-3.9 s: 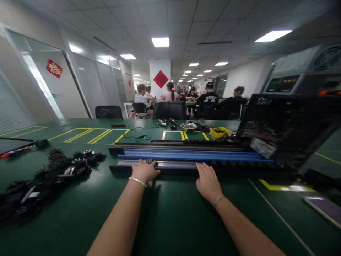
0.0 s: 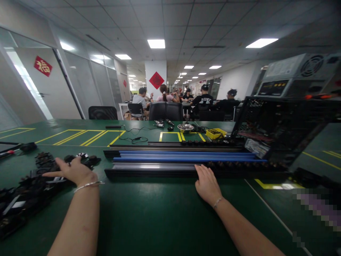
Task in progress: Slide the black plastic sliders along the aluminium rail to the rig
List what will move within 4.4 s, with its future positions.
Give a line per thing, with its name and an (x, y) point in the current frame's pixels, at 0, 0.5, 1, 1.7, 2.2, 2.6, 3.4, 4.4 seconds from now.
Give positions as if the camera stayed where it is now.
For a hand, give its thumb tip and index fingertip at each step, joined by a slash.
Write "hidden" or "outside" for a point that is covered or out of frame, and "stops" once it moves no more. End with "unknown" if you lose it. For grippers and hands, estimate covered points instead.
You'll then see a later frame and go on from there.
black plastic slider: hidden hidden hidden (197, 166) (197, 167) (193, 166) (186, 167) hidden
right hand: (201, 180)/(195, 166) (206, 175)/(208, 161) (205, 176)/(206, 162) (200, 177)/(198, 162) (201, 177)/(201, 164) (199, 178)/(197, 164) (198, 180)/(190, 166) (200, 179)/(196, 165)

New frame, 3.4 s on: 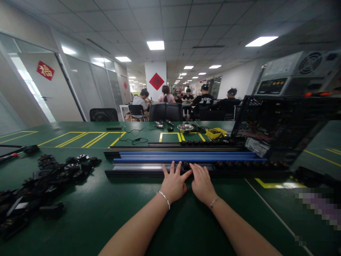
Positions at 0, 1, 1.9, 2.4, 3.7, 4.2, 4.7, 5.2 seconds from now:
black plastic slider: (185, 167) hidden (170, 165) (160, 164) (139, 165) (132, 165) (123, 165) (117, 165)

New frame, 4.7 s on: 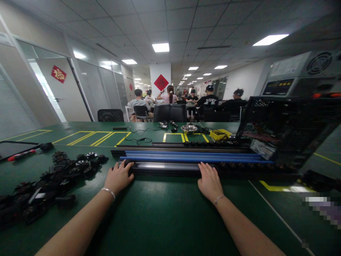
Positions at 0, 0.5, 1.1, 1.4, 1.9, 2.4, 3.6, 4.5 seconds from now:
black plastic slider: (128, 163) (123, 163) (120, 163) (118, 162) (115, 162) (92, 165) hidden hidden
left hand: (132, 174)/(133, 163) (128, 173)/(128, 162) (124, 173)/(125, 162) (121, 173)/(122, 162) (119, 173)/(119, 162) (99, 174)/(97, 164) (167, 174)/(164, 164) (164, 177)/(164, 165)
right hand: (203, 179)/(199, 165) (204, 179)/(199, 165) (204, 179)/(199, 165) (204, 179)/(199, 165) (204, 179)/(199, 165) (204, 179)/(200, 165) (209, 176)/(214, 162) (212, 174)/(219, 161)

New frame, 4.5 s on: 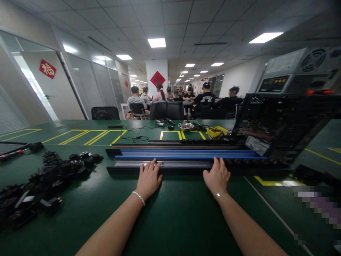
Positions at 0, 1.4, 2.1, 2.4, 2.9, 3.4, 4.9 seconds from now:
black plastic slider: (210, 165) (206, 164) (203, 164) (202, 164) (199, 164) (197, 164) (188, 164)
right hand: (209, 171)/(216, 158) (207, 172)/(211, 158) (206, 173)/(208, 159) (205, 173)/(206, 160) (204, 173)/(203, 161) (203, 173)/(202, 161) (199, 177)/(193, 163)

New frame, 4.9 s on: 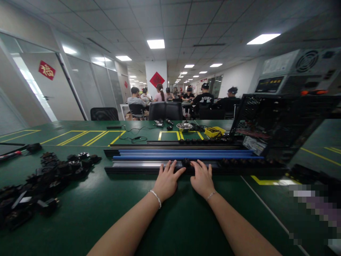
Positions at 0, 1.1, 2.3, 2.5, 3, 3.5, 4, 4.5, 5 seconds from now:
black plastic slider: (186, 164) (180, 163) (163, 162) (160, 162) (151, 161) (141, 162) (133, 162) (127, 162) (120, 162)
left hand: (176, 181)/(185, 168) (184, 175)/(185, 162) unknown

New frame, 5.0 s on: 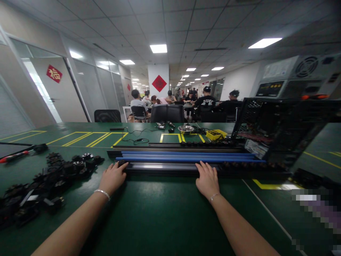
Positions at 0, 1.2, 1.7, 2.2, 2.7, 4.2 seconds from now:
black plastic slider: (122, 164) (98, 164) (78, 167) hidden hidden hidden
left hand: (123, 173)/(127, 163) (104, 171)/(104, 164) (88, 170)/(80, 166) (145, 166)/(143, 158) (161, 170)/(158, 162) (161, 171)/(159, 163)
right hand: (201, 178)/(196, 165) (202, 178)/(197, 165) (202, 178)/(197, 165) (207, 172)/(206, 160) (216, 173)/(221, 162) (213, 174)/(212, 161)

